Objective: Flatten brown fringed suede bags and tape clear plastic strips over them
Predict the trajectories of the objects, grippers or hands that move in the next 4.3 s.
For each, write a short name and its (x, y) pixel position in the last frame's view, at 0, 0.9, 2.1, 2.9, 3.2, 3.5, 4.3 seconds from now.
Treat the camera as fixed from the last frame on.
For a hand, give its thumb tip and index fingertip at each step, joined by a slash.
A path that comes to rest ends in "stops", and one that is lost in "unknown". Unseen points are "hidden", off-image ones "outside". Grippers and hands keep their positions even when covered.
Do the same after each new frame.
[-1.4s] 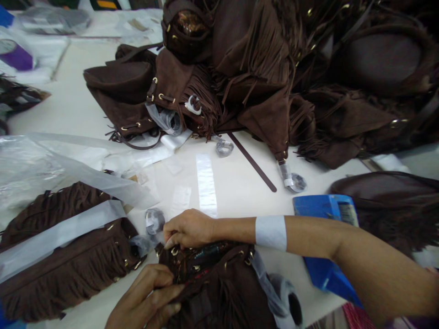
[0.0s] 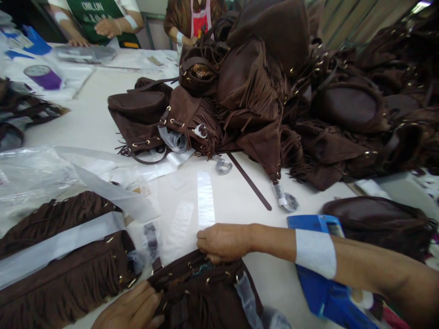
brown fringed suede bag: (204, 302) (214, 306) (215, 327) outside outside outside outside
left hand: (158, 318)/(167, 297) (175, 304)/(164, 298) (198, 277)/(184, 271) outside outside unknown
right hand: (207, 260)/(205, 253) (250, 280)/(257, 275) (228, 261)/(236, 259) outside/(221, 290) outside outside outside

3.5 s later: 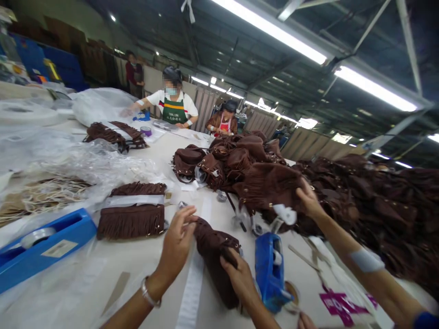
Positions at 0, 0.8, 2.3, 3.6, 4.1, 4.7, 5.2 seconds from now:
brown fringed suede bag: (217, 258) (219, 260) (212, 256) (205, 252) (199, 253) (200, 251) (202, 254)
left hand: (198, 224)/(198, 217) (197, 247)/(196, 249) (189, 246)/(186, 239) (185, 260)/(184, 251) (184, 269)/(180, 271) (183, 262)/(184, 272) (186, 227)/(181, 231)
right hand: (223, 258)/(219, 247) (236, 255)/(244, 240) (240, 282)/(242, 281) (207, 274)/(201, 254) (204, 272)/(195, 260) (197, 280)/(197, 262) (205, 283)/(202, 266)

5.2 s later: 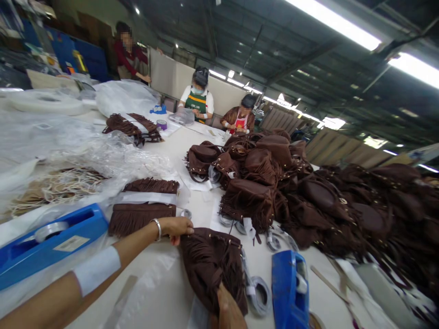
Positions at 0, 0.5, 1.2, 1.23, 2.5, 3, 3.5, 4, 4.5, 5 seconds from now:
brown fringed suede bag: (213, 269) (217, 263) (218, 263) (218, 263) (220, 258) (220, 254) (217, 260) (215, 268) (215, 268) (211, 268)
left hand: (197, 234)/(191, 237) (205, 218)/(197, 220) (198, 223)/(193, 221) (198, 223)/(193, 221) (202, 224)/(198, 221) (203, 221)/(198, 219) (204, 219)/(201, 213) (192, 253)/(183, 267) (195, 288)/(188, 276) (177, 284)/(180, 279)
right hand: (216, 307)/(213, 286) (216, 301)/(211, 293) (197, 274)/(199, 250) (198, 272)/(200, 249) (198, 264)/(203, 263) (201, 263)/(202, 265) (194, 264)/(192, 266) (173, 280)/(175, 275) (223, 290)/(207, 268) (210, 308)/(199, 287)

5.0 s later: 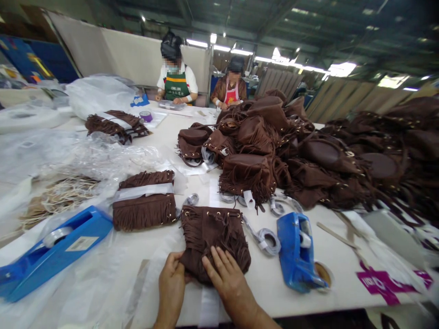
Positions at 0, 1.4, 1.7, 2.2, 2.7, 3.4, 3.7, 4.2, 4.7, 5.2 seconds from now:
brown fringed suede bag: (214, 242) (214, 242) (214, 242) (217, 244) (215, 244) (211, 240) (226, 240) (219, 239) (224, 242) (229, 241)
left hand: (184, 261)/(187, 256) (209, 210)/(201, 210) (188, 223)/(192, 214) (181, 262)/(189, 250) (180, 260)/(186, 259) (186, 253)/(182, 256) (245, 225)/(240, 209) (242, 216)/(230, 213) (246, 252)/(254, 239) (238, 248)/(248, 233)
right hand: (217, 274)/(203, 260) (202, 295)/(204, 259) (202, 293)/(202, 259) (206, 287)/(203, 261) (208, 283)/(203, 263) (209, 299)/(211, 259) (211, 294)/(213, 260) (214, 297)/(220, 260) (212, 294)/(215, 270) (254, 276)/(258, 259)

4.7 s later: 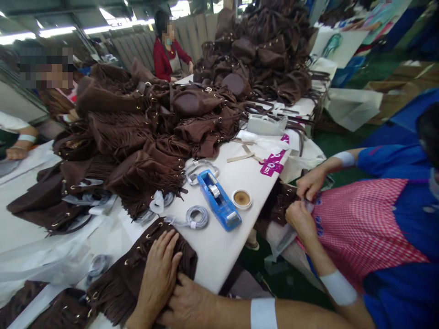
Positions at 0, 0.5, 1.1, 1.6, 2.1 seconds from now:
left hand: (177, 255)/(177, 236) (174, 256)/(172, 234) (165, 275)/(167, 261) (177, 277)/(167, 258) (183, 283)/(179, 259)
right hand: outside/(154, 313) (194, 266)/(188, 250) (178, 278)/(185, 246) (187, 264)/(179, 245) (194, 259)/(187, 256)

